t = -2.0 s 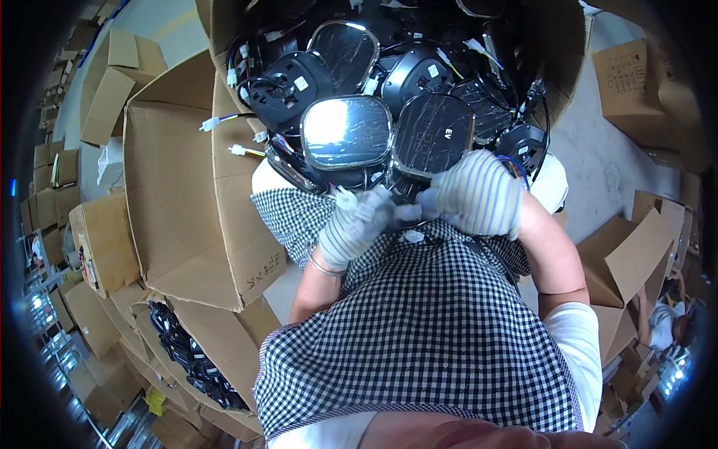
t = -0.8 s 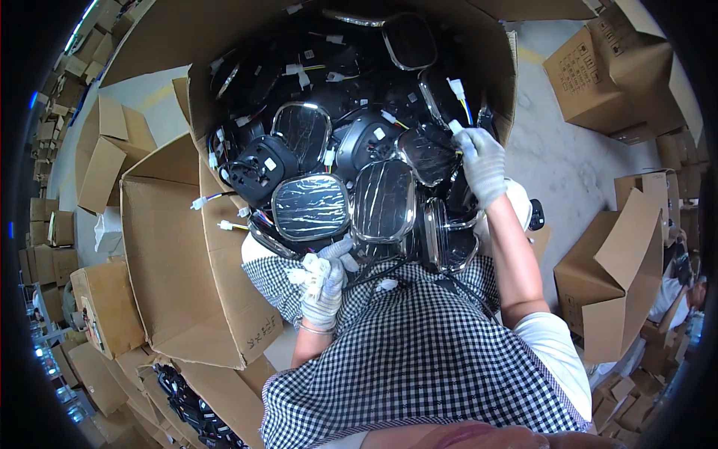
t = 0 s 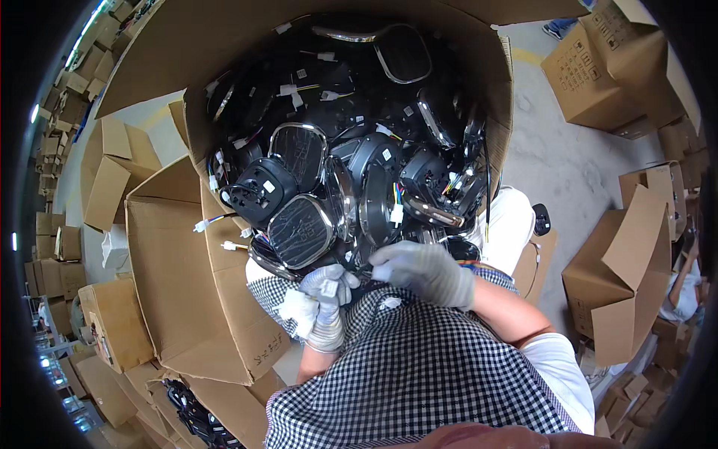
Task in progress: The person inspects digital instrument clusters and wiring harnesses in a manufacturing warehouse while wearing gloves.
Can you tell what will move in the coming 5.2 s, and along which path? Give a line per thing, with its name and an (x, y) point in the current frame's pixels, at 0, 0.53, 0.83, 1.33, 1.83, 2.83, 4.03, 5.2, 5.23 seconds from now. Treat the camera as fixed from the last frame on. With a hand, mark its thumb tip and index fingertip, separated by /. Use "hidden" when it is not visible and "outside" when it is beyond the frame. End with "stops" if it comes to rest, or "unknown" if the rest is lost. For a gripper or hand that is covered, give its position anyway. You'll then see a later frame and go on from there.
bunch of black instrument clusters with cables: (323, 224) (318, 225) (324, 230) (320, 235) (337, 225) (316, 230) (316, 234) (307, 240) (304, 240)
test cable with white plug: (379, 273) (388, 271) (379, 300) (388, 317) (411, 144) (398, 224) (378, 288) (350, 247) (348, 251)
chrome-rimmed instrument cluster: (433, 204) (423, 202) (427, 208) (418, 227) (425, 220) hidden hidden hidden hidden
chrome-rimmed instrument cluster: (440, 117) (440, 117) (440, 117) (440, 117) (437, 124) (393, 177) (396, 196) (408, 203) (407, 204)
left hand: (329, 300)/(339, 274) (365, 277)/(371, 261) (376, 311)/(374, 288) (369, 316)/(369, 299) (369, 310)/(368, 291) (350, 261)/(346, 238) (366, 295)/(364, 286) (325, 280)/(335, 239) (325, 279)/(336, 238)
right hand: (387, 285)/(376, 277) (403, 277)/(402, 281) (394, 301)/(393, 307) (404, 319)/(403, 314) (409, 165)/(413, 161) (407, 227)/(402, 240) (405, 280)/(403, 278) (372, 268)/(370, 265) (374, 269)/(371, 265)

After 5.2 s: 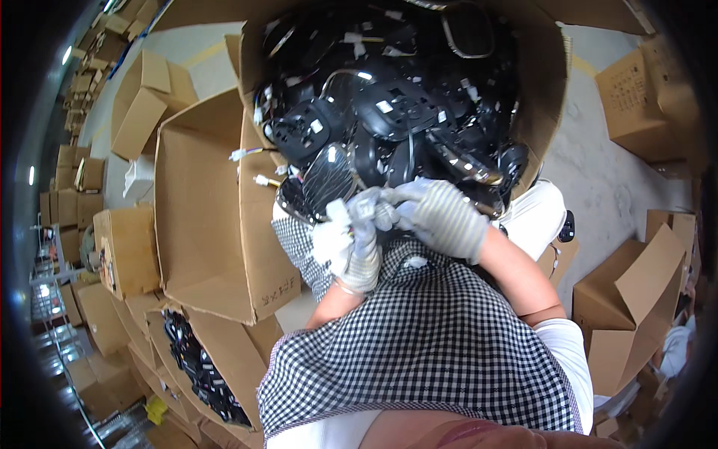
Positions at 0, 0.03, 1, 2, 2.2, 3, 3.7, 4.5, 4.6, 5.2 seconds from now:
bunch of black instrument clusters with cables: (350, 180) (347, 180) (335, 177) (346, 187) (347, 179) (378, 182) (356, 162) (348, 176) (345, 179) (351, 178)
test cable with white plug: (389, 196) (387, 200) (404, 212) (429, 241) (407, 220) (399, 104) (404, 208) (428, 208) (434, 215) (435, 221)
chrome-rimmed instrument cluster: (395, 109) (393, 112) (387, 126) (408, 115) (406, 110) (410, 132) hidden hidden hidden hidden
left hand: (362, 221)/(376, 187) (362, 221)/(377, 186) (385, 215)/(389, 206) (420, 244)/(427, 227) (397, 225)/(402, 208) (376, 242)/(367, 217) (365, 203)/(358, 167) (391, 205)/(385, 186) (391, 209)/(392, 196) (405, 222)/(405, 203)
right hand: (407, 223)/(406, 219) (410, 222)/(408, 219) (423, 215)/(427, 209) (451, 127)/(439, 97) (427, 204)/(446, 136) (411, 104)/(412, 99) (420, 211)/(418, 205) (449, 216)/(453, 211) (456, 219)/(459, 215) (455, 231)/(456, 231)

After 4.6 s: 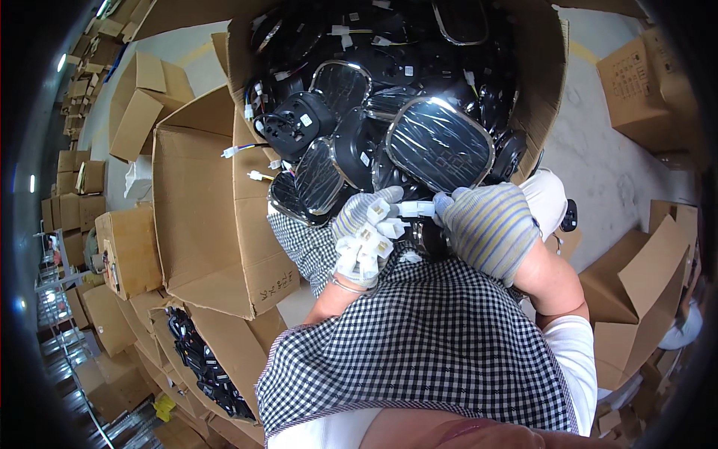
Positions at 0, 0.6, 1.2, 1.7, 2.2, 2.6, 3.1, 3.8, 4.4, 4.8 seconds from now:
bunch of black instrument clusters with cables: (334, 174) (340, 172) (339, 171) (343, 172) (343, 169) (363, 166) (246, 201) (218, 243) (250, 241) (250, 241)
test cable with white plug: (425, 209) (426, 215) (426, 204) (422, 219) (416, 222) (488, 187) (516, 133) (439, 165) (381, 173) (334, 215)
chrome-rimmed instrument cluster: (440, 146) (442, 145) (443, 145) (444, 145) (442, 148) (456, 137) hidden hidden hidden hidden
left hand: (381, 203)/(383, 189) (395, 216)/(397, 197) (397, 211)/(394, 193) (404, 234)/(399, 208) (405, 242)/(399, 212) (378, 184)/(374, 176) (81, 276)/(90, 283) (159, 243)/(159, 249) (249, 323)/(259, 310) (375, 293)/(371, 293)
right hand: (448, 213)/(451, 209) (447, 226)/(449, 225) (442, 205)/(437, 236) (439, 209)/(434, 240) (435, 213)/(428, 249) (510, 198)/(477, 215) (517, 143)/(499, 145) (441, 169)/(440, 165) (375, 181)/(380, 169) (333, 214)/(337, 208)

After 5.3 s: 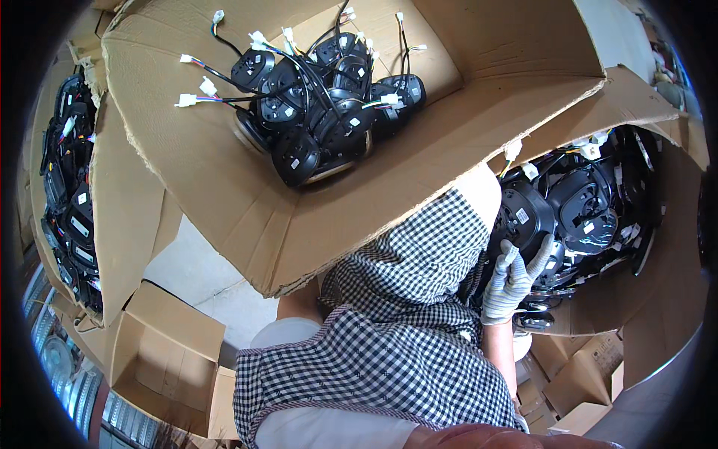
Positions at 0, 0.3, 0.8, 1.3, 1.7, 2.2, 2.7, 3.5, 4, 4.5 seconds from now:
test cable with white plug: (508, 256) (488, 242) (549, 289) (543, 327) (534, 294) (557, 265) (573, 272) (539, 298) (484, 326) (488, 322)
chrome-rimmed instrument cluster: hidden hidden (373, 276) (614, 356) (595, 297) (563, 284) (576, 272) (522, 266) (516, 267) (510, 267)
left hand: (318, 245)/(314, 238) (330, 229)/(325, 223) (350, 344)/(359, 322) (591, 410)/(605, 359) (516, 362)/(525, 336) (484, 385)/(508, 373) (492, 349)/(505, 333) (481, 309)/(491, 292) (485, 327)/(471, 303) (481, 315)/(464, 304)
right hand: (507, 254)/(501, 247) (490, 245)/(494, 238) (544, 289)/(540, 281) (541, 334)/(534, 321) (529, 303)/(526, 291) (553, 267)/(553, 256) (568, 279)/(562, 266) (535, 312)/(518, 305) (491, 334)/(479, 336) (494, 332)/(481, 334)

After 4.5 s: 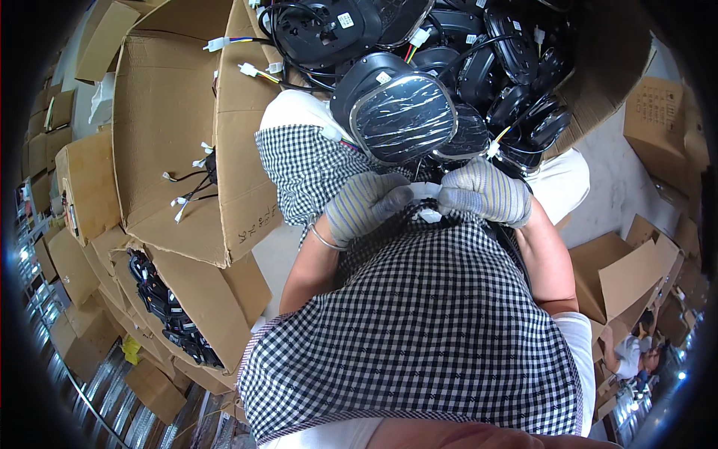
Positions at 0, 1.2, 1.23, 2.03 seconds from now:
test cable with white plug: (431, 191) outside outside (490, 181)
chrome-rimmed instrument cluster: (404, 119) (392, 159) (391, 161) (396, 154)
chrome-rimmed instrument cluster: (512, 45) (506, 50) (497, 44) (478, 115)
left hand: (408, 191)/(406, 192) (350, 238)/(372, 232) (355, 234)/(377, 223) (447, 173)/(452, 157)
right hand: (443, 198)/(448, 210) (515, 16)/(509, 5) (541, 6)/outside (500, 188)/(475, 198)

